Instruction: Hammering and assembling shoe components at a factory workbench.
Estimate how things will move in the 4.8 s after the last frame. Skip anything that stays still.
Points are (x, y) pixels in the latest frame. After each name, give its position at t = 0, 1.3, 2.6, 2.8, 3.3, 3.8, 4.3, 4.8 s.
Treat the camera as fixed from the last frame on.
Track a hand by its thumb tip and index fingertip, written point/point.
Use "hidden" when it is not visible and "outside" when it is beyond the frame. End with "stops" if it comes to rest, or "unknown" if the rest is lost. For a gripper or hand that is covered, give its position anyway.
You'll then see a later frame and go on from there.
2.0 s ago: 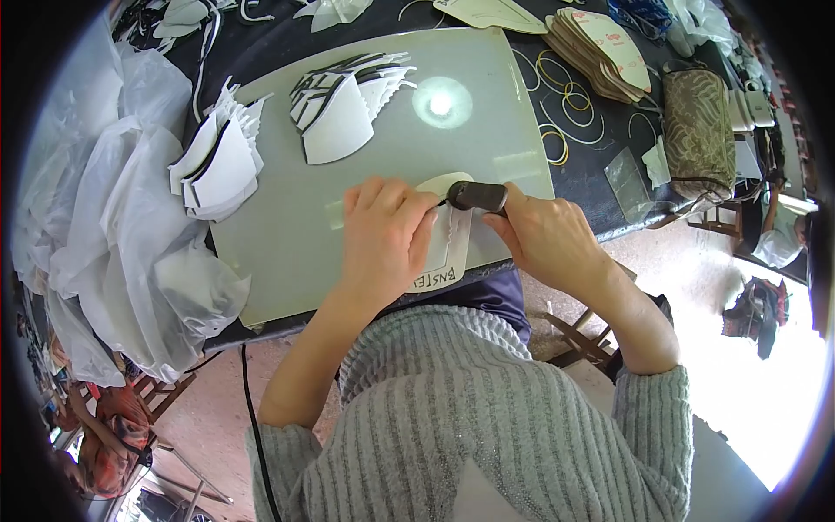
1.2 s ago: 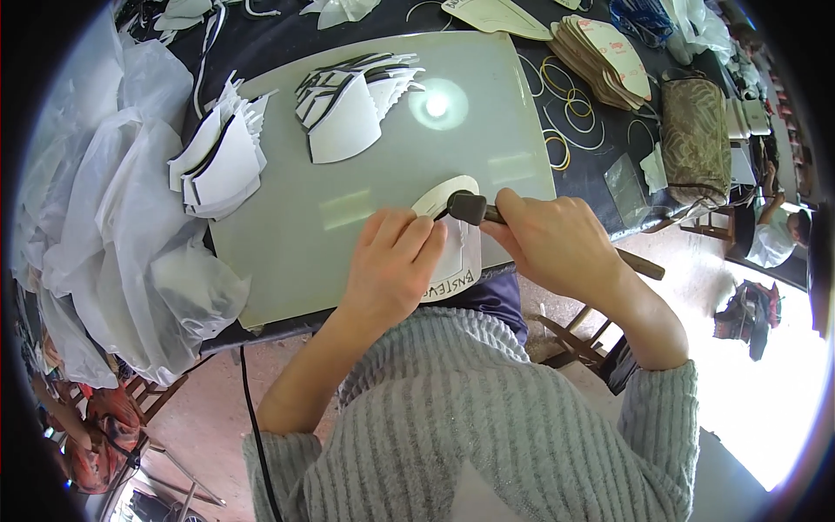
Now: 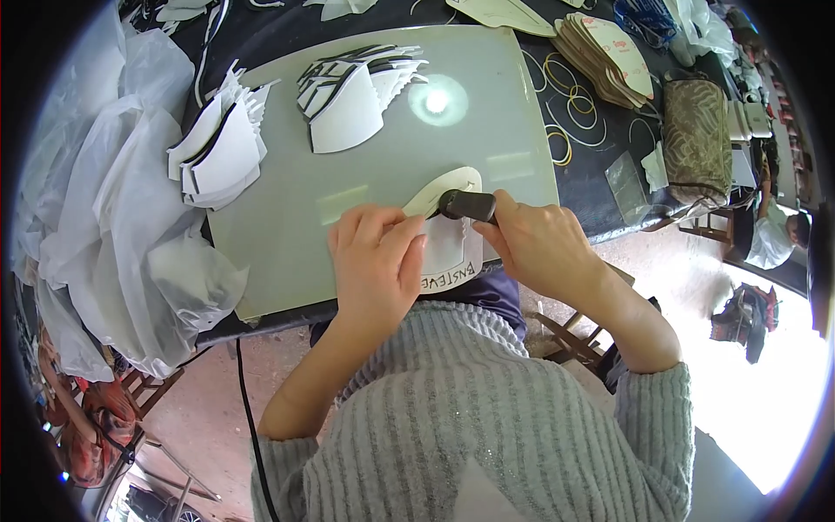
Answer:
hammer with wooden handle: (472, 205) (495, 220) (444, 219) (450, 222) (451, 246) (436, 251) (417, 241) (483, 180)
cream cardboard template with lettering: (446, 239) (449, 247) (442, 245) (443, 241) (440, 248) (435, 242) (426, 237) (432, 239)
white shoe piece with black trim: (442, 244) (449, 254) (441, 256) (442, 253) (436, 266) (426, 269) (420, 266) (432, 246)
left hand: (415, 245)/(421, 218) (416, 269)/(422, 247) (408, 257)/(414, 243) (411, 263)/(412, 248) (405, 273)/(405, 252) (400, 272)/(401, 254) (394, 268)/(393, 254) (386, 239)/(377, 224)
right hand: (481, 229)/(508, 221) (474, 248)/(503, 235) (457, 238)/(483, 221) (465, 239)/(489, 223) (460, 256)/(489, 234) (445, 266)/(482, 249) (425, 260)/(467, 247) (476, 207)/(513, 211)

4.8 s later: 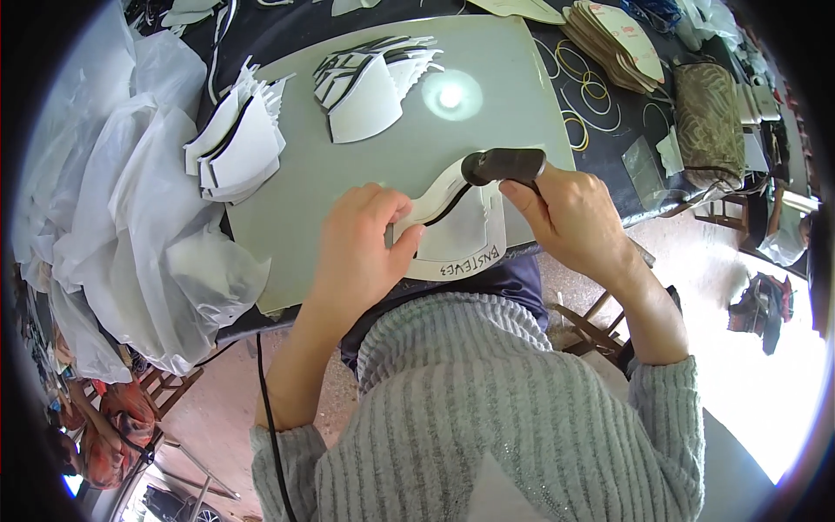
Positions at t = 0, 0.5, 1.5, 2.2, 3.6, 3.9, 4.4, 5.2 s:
hammer with wooden handle: (506, 166) (486, 180) (587, 117) (506, 134) (502, 127) (503, 127) (505, 143) (478, 149)
cream cardboard template with lettering: (458, 226) (460, 221) (455, 218) (457, 179) (466, 220) stops
white shoe piece with black trim: (458, 232) (457, 229) (456, 225) (475, 184) hidden hidden hidden hidden
white shoe piece with black trim: hidden hidden hidden hidden (450, 199) (453, 202) (462, 201) (441, 221)
left hand: (411, 227)/(401, 212) (411, 226)/(396, 212) (397, 190)/(378, 193) (469, 209)/(453, 219) (448, 207)/(430, 151) (453, 214)/(437, 163) (452, 206)/(437, 165) (408, 219)/(388, 184)
right hand: (501, 192)/(537, 196) (493, 198)/(528, 193) (581, 125)/(560, 163) (505, 152)/(499, 182) (492, 149)/(492, 177) (491, 151)/(492, 178) (500, 167)/(497, 195) (475, 179)/(483, 199)

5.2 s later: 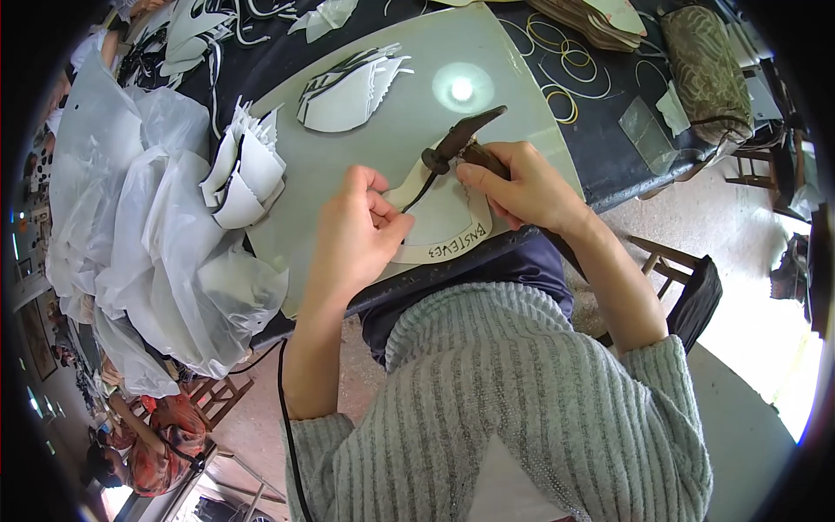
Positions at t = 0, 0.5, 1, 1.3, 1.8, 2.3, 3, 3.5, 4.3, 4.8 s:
hammer with wooden handle: (461, 141) (474, 130) (473, 164) (475, 166) (475, 156) (470, 162) (482, 153) (481, 148) (471, 165) (466, 162)
cream cardboard template with lettering: (441, 213) (446, 189) (454, 205) (458, 207) (463, 207) (462, 205) (465, 205) (460, 204) stops
white shoe piece with black trim: (437, 215) (450, 186) (454, 208) (457, 208) (460, 207) (461, 206) (465, 207) (458, 210) stops
left hand: (407, 217)/(383, 189) (476, 274)/(459, 207) (444, 200)/(435, 171) (439, 187)/(437, 172) (442, 188)/(446, 177) (440, 190)/(442, 179) (445, 182)/(438, 180) (435, 206)/(444, 183) (438, 212)/(440, 192) (438, 210)/(438, 188)
right hand: (460, 170)/(476, 188) (486, 149)/(488, 170) (492, 184)/(522, 175) (493, 185)/(522, 178) (494, 177)/(524, 170) (490, 180)/(518, 167) (491, 173)/(524, 167) (491, 169)/(520, 161) (487, 183)/(517, 172) (473, 184)/(508, 174)

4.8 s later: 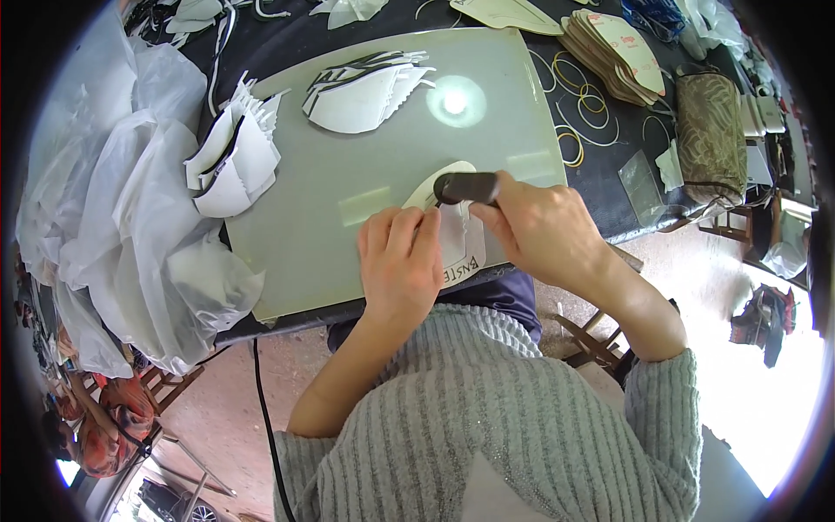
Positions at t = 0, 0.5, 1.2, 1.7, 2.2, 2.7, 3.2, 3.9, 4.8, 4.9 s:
hammer with wooden handle: (470, 188) (467, 195) (471, 204) (471, 197) (460, 209) (462, 205) (454, 234) (433, 251) (497, 173) (515, 159)
cream cardboard template with lettering: (453, 232) (452, 233) (449, 232) (446, 231) (447, 235) (447, 237) (444, 245) (440, 241) stops
white shoe piece with black trim: (451, 236) (451, 238) (450, 239) (446, 239) (450, 244) (446, 248) (443, 262) (433, 269) (440, 248) (437, 247)
left hand: (430, 230)/(435, 209) (430, 232)/(435, 211) (427, 240)/(430, 220) (417, 244)/(418, 226) (422, 244)/(428, 231) (413, 252)/(418, 238) (413, 263)/(408, 249) (403, 266)/(403, 255) (404, 258)/(395, 254) (401, 258)/(391, 253)
right hand: (474, 212)/(509, 208) (482, 215)/(501, 199) (470, 223)/(505, 218) (474, 220)/(509, 213) (471, 229)/(507, 216) (461, 232)/(491, 218) (466, 243)/(501, 226) (447, 262)/(474, 238) (474, 214)/(495, 210) (490, 199)/(506, 199)

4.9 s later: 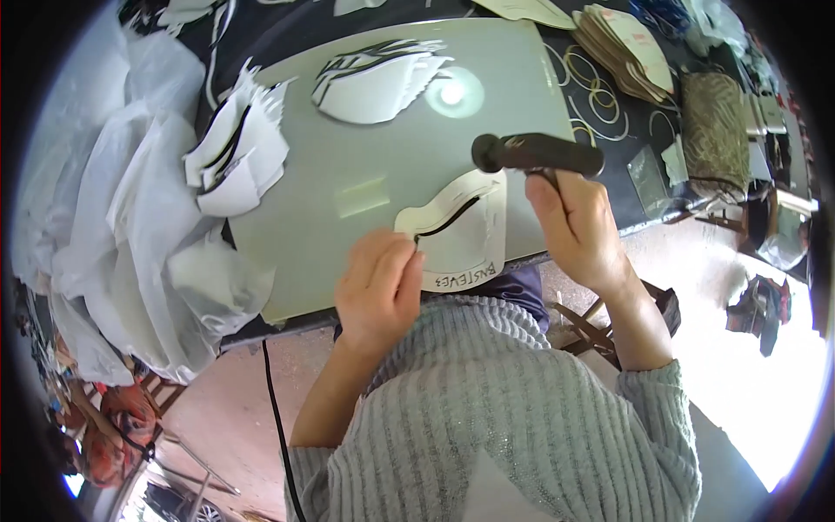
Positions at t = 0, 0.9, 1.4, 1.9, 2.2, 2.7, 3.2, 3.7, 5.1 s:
hammer with wooden handle: (539, 155) (508, 192) (512, 194) (507, 194) (509, 194) (517, 197) (515, 196) (519, 196) (490, 231)
left hand: (419, 254)/(410, 249) (451, 195)/(448, 195) (456, 211)/(450, 207) (454, 191)/(450, 188) (456, 198)/(444, 189) (446, 205)/(439, 199) (446, 213)/(437, 198) (432, 239)/(436, 225) (440, 272)/(452, 234)
right hand: (514, 195)/(528, 194) (505, 217)/(536, 219) (506, 215)/(536, 219) (510, 217)/(531, 199) (507, 217)/(534, 212) (512, 217)/(538, 213) (512, 215)/(537, 215) (514, 219)/(536, 211) (501, 240)/(533, 229)

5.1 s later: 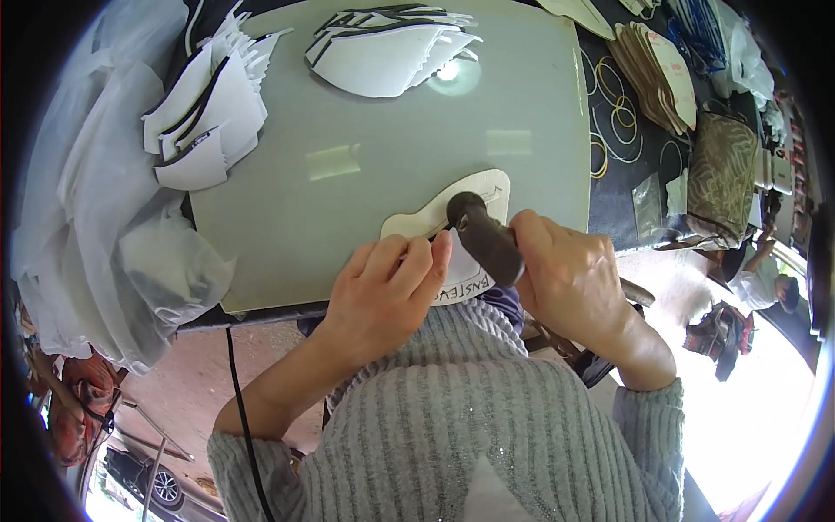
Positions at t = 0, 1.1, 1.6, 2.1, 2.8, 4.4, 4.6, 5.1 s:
hammer with wooden handle: (487, 240) (522, 216) (509, 220) (508, 220) (504, 223) (490, 232) (567, 208) (481, 236)
left hand: (423, 276)/(443, 237) (432, 253)/(461, 217) (432, 251)/(457, 218) (446, 252)/(459, 221) (440, 250)/(455, 222) (427, 264)/(446, 227) (424, 257)/(445, 233) (419, 270)/(440, 233)
right hand: (497, 252)/(534, 247) (528, 236)/(547, 220) (512, 238)/(547, 234) (511, 240)/(545, 236) (506, 245)/(541, 243) (499, 252)/(531, 248) (543, 225)/(561, 220) (495, 256)/(522, 254)

